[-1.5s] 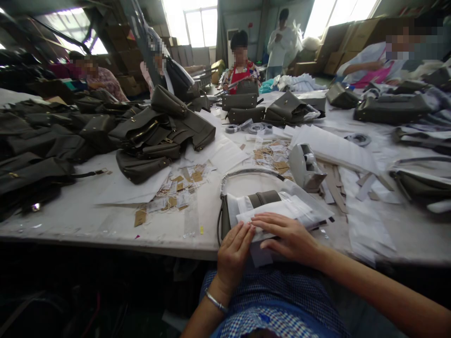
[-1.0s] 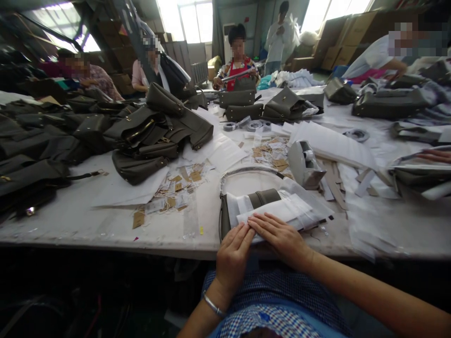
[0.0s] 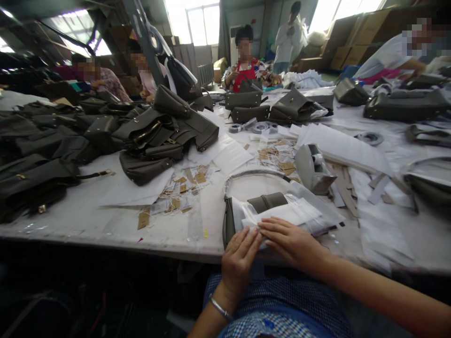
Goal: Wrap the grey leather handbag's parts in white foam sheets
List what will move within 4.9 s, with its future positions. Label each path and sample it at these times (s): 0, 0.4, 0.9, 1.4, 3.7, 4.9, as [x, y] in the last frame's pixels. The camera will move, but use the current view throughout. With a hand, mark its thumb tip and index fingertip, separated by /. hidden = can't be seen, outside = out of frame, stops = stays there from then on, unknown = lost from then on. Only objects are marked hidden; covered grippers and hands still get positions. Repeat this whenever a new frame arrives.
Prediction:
narrow white foam strip: [250, 218] [251, 219] [266, 270] [272, 276] [257, 225] [256, 225]
right hand: [269, 240]/[257, 231] [270, 270]/[257, 266] [282, 283]/[272, 284] [294, 290]/[284, 294] [341, 169]/[338, 171] [338, 212]/[332, 210]

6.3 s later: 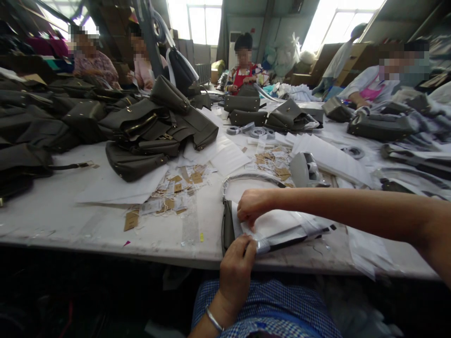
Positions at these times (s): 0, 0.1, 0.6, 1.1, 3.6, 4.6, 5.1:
grey leather handbag wrapped in white foam: [271, 225] [272, 226] [270, 225] [269, 225] [270, 173] [277, 214] [274, 210]
coiled strap in white wrap: hidden hidden hidden hidden [342, 89] [291, 145] [271, 161]
left hand: [250, 250]/[256, 242] [250, 250]/[256, 242] [249, 251]/[256, 243] [252, 252]/[264, 243] [243, 161]/[245, 187] [281, 152]/[271, 165] [269, 155]/[256, 158]
right hand: [253, 232]/[251, 223] [250, 228]/[248, 219] [244, 213]/[235, 196] [240, 213]/[239, 211] [327, 111]/[323, 111] [304, 157]/[274, 148] [307, 201]/[284, 192]

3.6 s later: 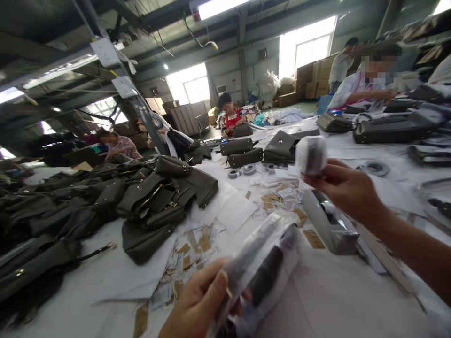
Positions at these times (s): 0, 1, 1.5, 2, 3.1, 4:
grey leather handbag wrapped in white foam: [262, 277] outside outside [307, 307] [315, 326] outside
coiled strap in white wrap: [311, 156] [265, 266] [258, 262] [275, 250] [291, 259] [297, 256]
left hand: [224, 278]/[239, 297] [255, 279]/[258, 273] [249, 272]/[244, 254] [274, 266]/[254, 242] [283, 255]/[277, 256] [295, 279]/[277, 253]
right hand: [304, 179]/[302, 173] [272, 319]/[246, 276] outside/[286, 306] [412, 251]/[415, 250] [398, 328]/[358, 309] unknown

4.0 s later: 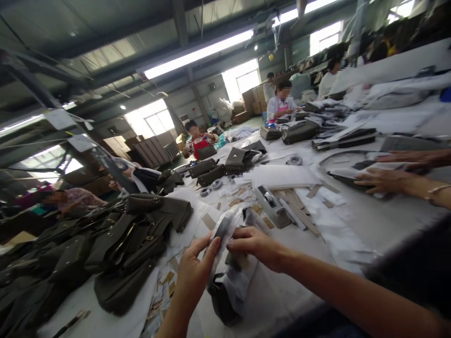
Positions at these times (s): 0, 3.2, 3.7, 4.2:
grey leather handbag wrapped in white foam: [233, 272] [254, 244] [248, 247] [241, 249]
coiled strap in white wrap: [225, 230] [240, 226] [236, 227] [234, 229]

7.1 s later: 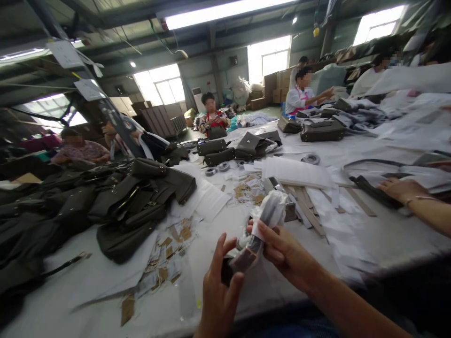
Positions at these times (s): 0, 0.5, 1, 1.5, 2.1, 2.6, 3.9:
grey leather handbag wrapped in white foam: [254, 242] [251, 249] [248, 254] [248, 254] [248, 254] [246, 251] [245, 247]
brown hang tag with string: hidden hidden [189, 227] [223, 230] [264, 213] [265, 298] [242, 263]
left hand: [240, 273]/[224, 238] [190, 241]/[190, 240] [194, 215]/[193, 217] [230, 186]/[227, 193] [268, 177]/[266, 184] [233, 234]/[233, 237] [212, 233]/[214, 232]

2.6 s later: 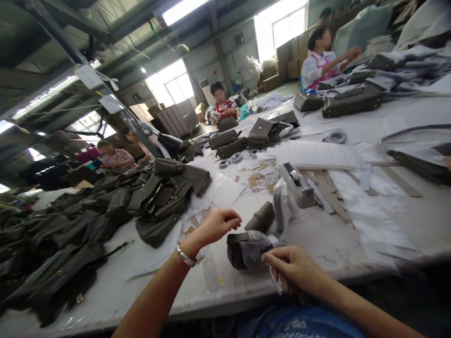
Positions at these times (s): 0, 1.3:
brown hang tag with string: [276, 278] [253, 247]
left hand: [243, 221]/[244, 224] [223, 221]/[227, 220]
right hand: [262, 251]/[271, 273] [260, 253]/[252, 249]

